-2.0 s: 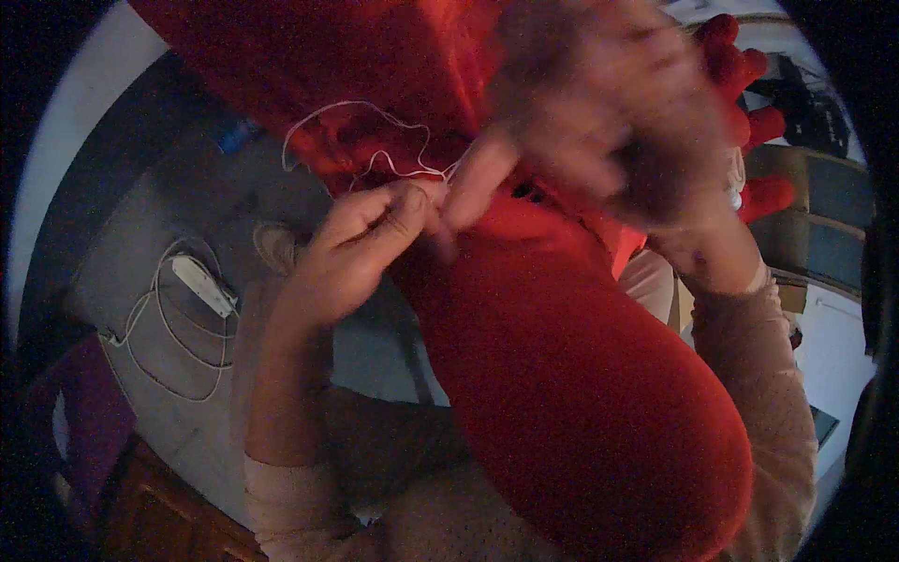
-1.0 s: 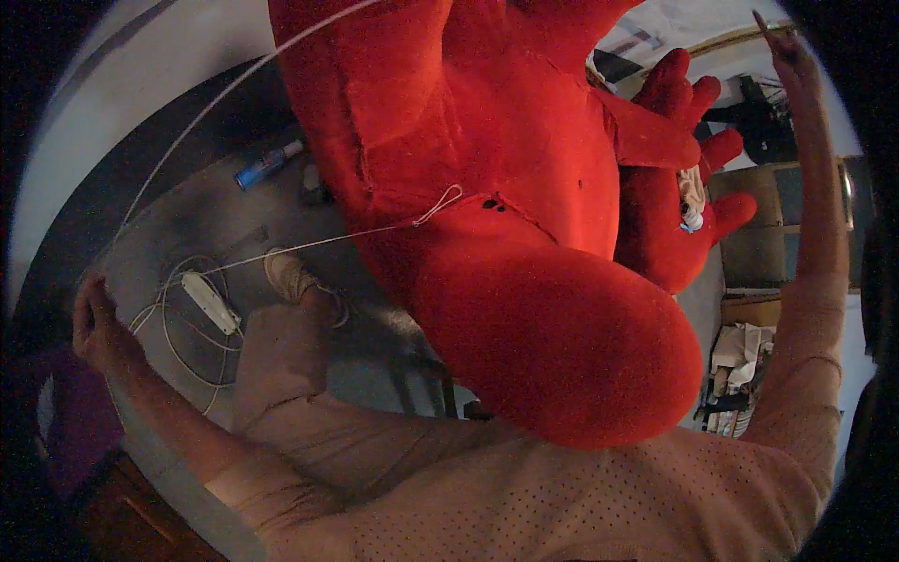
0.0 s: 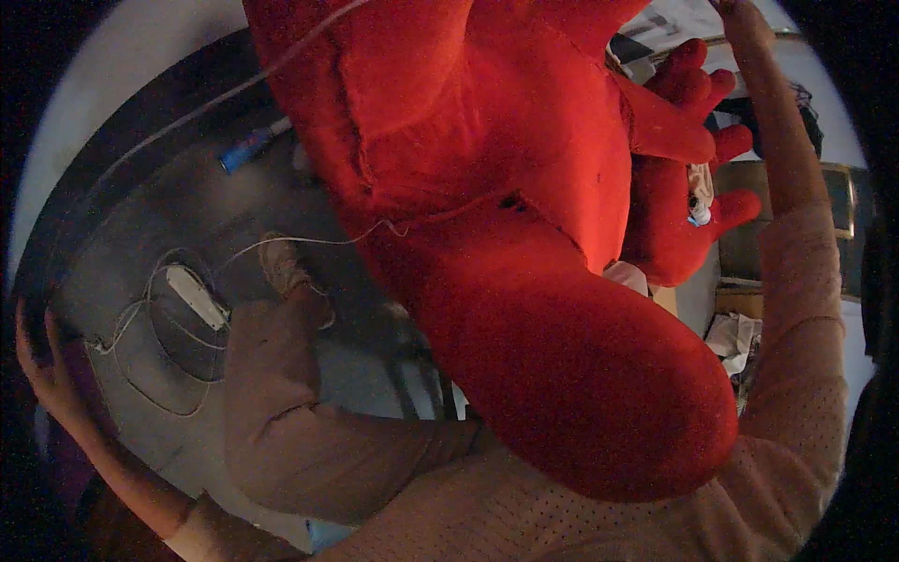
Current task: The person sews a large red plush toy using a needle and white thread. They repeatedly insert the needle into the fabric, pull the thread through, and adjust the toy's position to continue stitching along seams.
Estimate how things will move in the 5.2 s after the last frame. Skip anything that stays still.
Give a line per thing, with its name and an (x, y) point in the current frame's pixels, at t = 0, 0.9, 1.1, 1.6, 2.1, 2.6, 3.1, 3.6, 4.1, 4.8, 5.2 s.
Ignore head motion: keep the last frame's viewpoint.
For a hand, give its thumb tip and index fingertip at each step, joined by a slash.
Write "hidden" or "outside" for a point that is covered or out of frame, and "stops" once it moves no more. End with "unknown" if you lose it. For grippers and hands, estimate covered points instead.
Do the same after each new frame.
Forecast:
sewing needle: hidden (414, 211) (415, 208) (433, 215) (429, 233) (425, 235) (420, 236) (419, 241) (420, 235) stops
white thread: (302, 240) (468, 114) (475, 117) (504, 125) stops
left hand: (45, 316)/(27, 299) (371, 263)/(379, 275) (382, 242)/(389, 260) (391, 249)/(383, 235) (394, 249)/(390, 254) (409, 264)/(409, 258) (404, 265)/(404, 256) unknown
right hand: outside (416, 242)/(424, 196) (419, 237)/(421, 196) (461, 212)/(457, 213) (455, 237)/(460, 228) (446, 234)/(459, 230) (442, 235)/(455, 231) (439, 242)/(450, 236) (439, 236)/(444, 232) (436, 238)/(437, 228) (436, 241)/(433, 226)

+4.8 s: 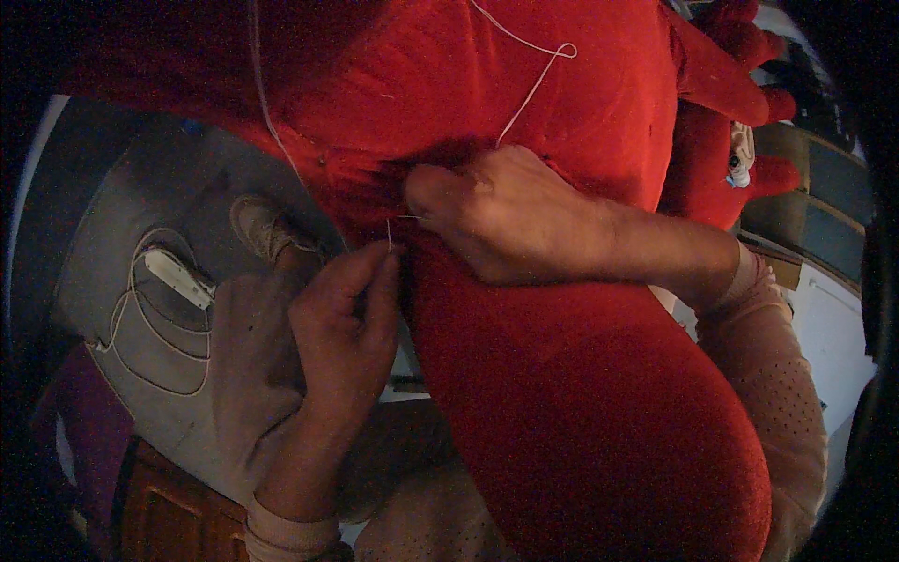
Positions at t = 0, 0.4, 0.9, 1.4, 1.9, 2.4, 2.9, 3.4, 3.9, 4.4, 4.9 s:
sewing needle: (407, 216) (404, 212) (380, 213) (367, 214) (364, 222) hidden hidden hidden hidden (303, 258) (315, 214)
white thread: (549, 56) (548, 57) (545, 58) (541, 56) (543, 54) (527, 46) (483, 17) (483, 10) (250, 194) (243, 208) (227, 158)
left hand: (389, 260)/(388, 236) (378, 255)/(354, 208) (378, 261)/(356, 220) (355, 233)/(367, 217) (342, 233)/(348, 229) (333, 222)/(338, 209) (347, 217)/(346, 201) (363, 255)/(347, 238) (168, 182)/(182, 159) (171, 160)/(201, 140) (170, 131)/(203, 113)
right hand: (435, 220)/(436, 206) (435, 222)/(430, 201) (416, 216)/(405, 198) (412, 213)/(390, 194) (406, 217)/(394, 202) (341, 208)/(337, 192) (386, 191)/(386, 184) (348, 189)/(344, 179) (313, 190)/(310, 188) (317, 267)/(247, 231) (283, 187)/(277, 187)

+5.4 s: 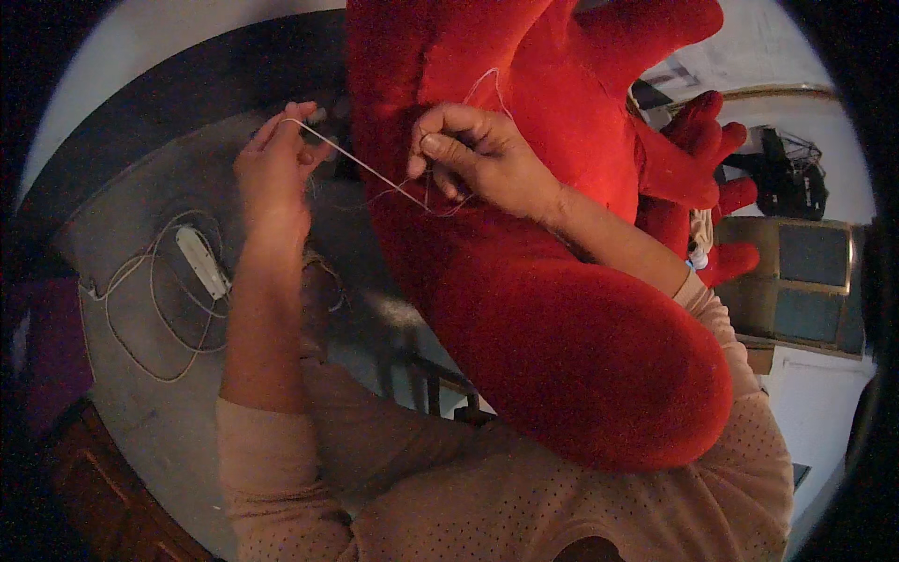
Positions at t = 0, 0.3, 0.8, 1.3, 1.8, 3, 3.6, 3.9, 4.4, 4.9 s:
sewing needle: (427, 180) (436, 156) hidden hidden hidden (421, 205) (414, 211) (409, 214) (427, 212) (437, 232)
white thread: (362, 166) (370, 168) (526, 153) (450, 100) (406, 32) (490, 124) (496, 133) (500, 134) (507, 133) (508, 137)
left hand: (296, 105)/(311, 105) (300, 104)/(312, 101) (454, 167)/(474, 132) (261, 168)/(263, 158) (127, 185)/(125, 182) (402, 220)/(396, 218) (394, 222)/(388, 220) (389, 224)/(386, 224) (390, 218)/(390, 217) (436, 247)/(426, 247)
right hand: (423, 142)/(415, 159) (441, 115)/(424, 132) unknown

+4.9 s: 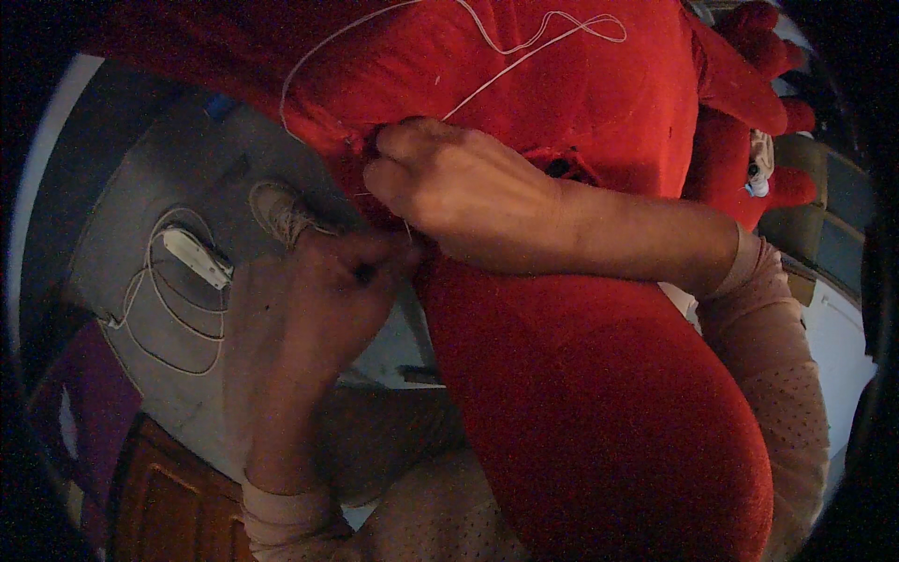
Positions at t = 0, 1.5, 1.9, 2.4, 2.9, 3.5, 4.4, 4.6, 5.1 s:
sewing needle: (407, 229) (857, 226) (430, 159) (499, 33) (686, 61) (699, 73) (735, 79) hidden hidden
white thread: (501, 52) (609, 153) (389, 177) (423, 134) (513, 148) (519, 149) (566, 141) (661, 124) (779, 234)
left hand: (406, 259)/(398, 251) (326, 218)/(327, 209) (309, 232)/(312, 228) (320, 261)/(313, 266) (330, 255)/(334, 260) (328, 226)/(314, 223) (402, 184)/(292, 128) (392, 187)/(303, 122) (355, 175)/(275, 132)
right hand: (420, 211)/(396, 189) (847, 172)/(847, 172) (455, 184)/(458, 149) (533, 12)/(503, 22) (721, 18)/(700, 9) (724, 55)/(705, 45) (771, 62)/(747, 41) unknown

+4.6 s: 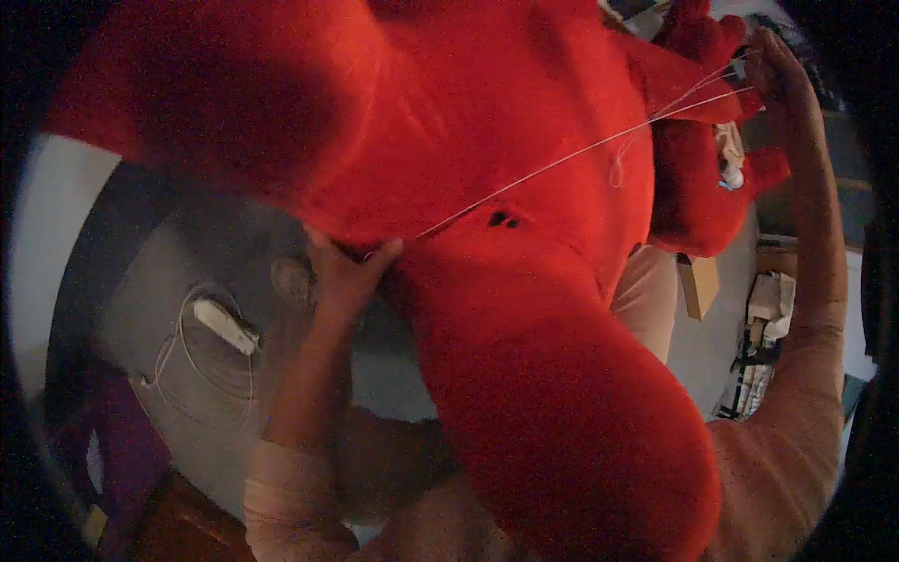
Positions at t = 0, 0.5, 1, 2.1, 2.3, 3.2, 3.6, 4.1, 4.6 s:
white thread: (590, 148) (664, 180) (593, 271) (531, 298) (546, 295) (550, 299) (544, 240) (556, 235) (554, 245)
blue folding razor: hidden hidden (839, 267) (708, 175) (718, 182) (630, 167) (494, 171) (499, 168) (505, 166)
left hand: (397, 246)/(320, 199) (367, 241)/(297, 208) (533, 174)/(484, 107) (665, 160)/(651, 144) (668, 159)/(654, 148) (354, 201)/(359, 212) (471, 192)/(463, 186) (477, 196)/(467, 194) (456, 222)/(446, 218)

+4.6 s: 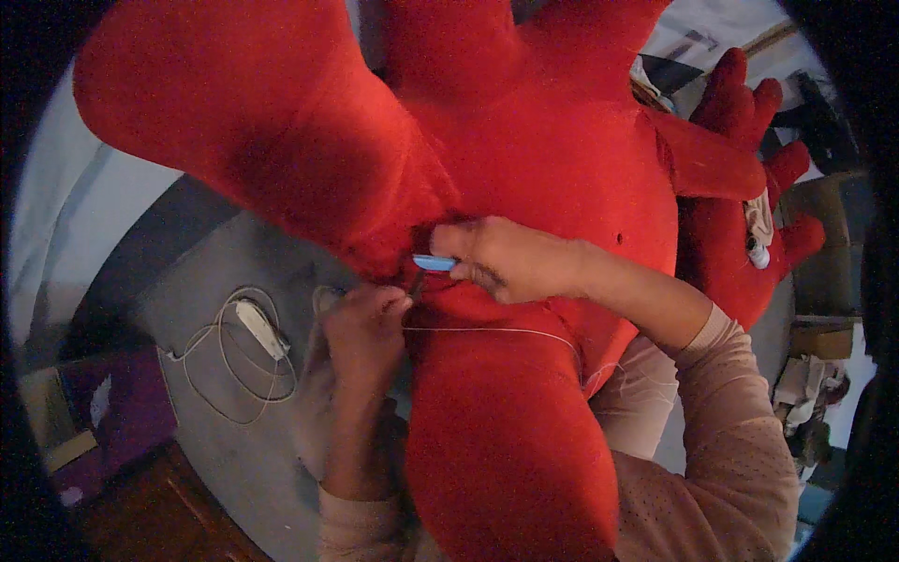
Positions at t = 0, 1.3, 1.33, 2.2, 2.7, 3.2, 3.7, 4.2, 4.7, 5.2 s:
white thread: (513, 332) (500, 322) (500, 323) (489, 327) (531, 322) (574, 385) stops
blue folding razor: (433, 264) (361, 298) (361, 300) (368, 298) (680, 291) (775, 522) (781, 528) (782, 512) (685, 431) (789, 329)
left hand: (403, 302)/(396, 298) (396, 338)/(390, 338) (396, 338)/(390, 338) (356, 329)/(354, 324) (350, 313)/(346, 301) outside (623, 493)/(635, 482) (630, 475)/(633, 455) (667, 503)/(666, 482) (653, 478)/(651, 458)
right hand: (456, 274)/(447, 262) (400, 285)/(404, 284) (400, 285)/(403, 284) (419, 281)/(425, 289) (655, 260)/(628, 239) (668, 474)/(663, 462) (675, 487)/(669, 479) (688, 470)/(680, 468) (641, 383)/(640, 383) (752, 305)/(749, 302)

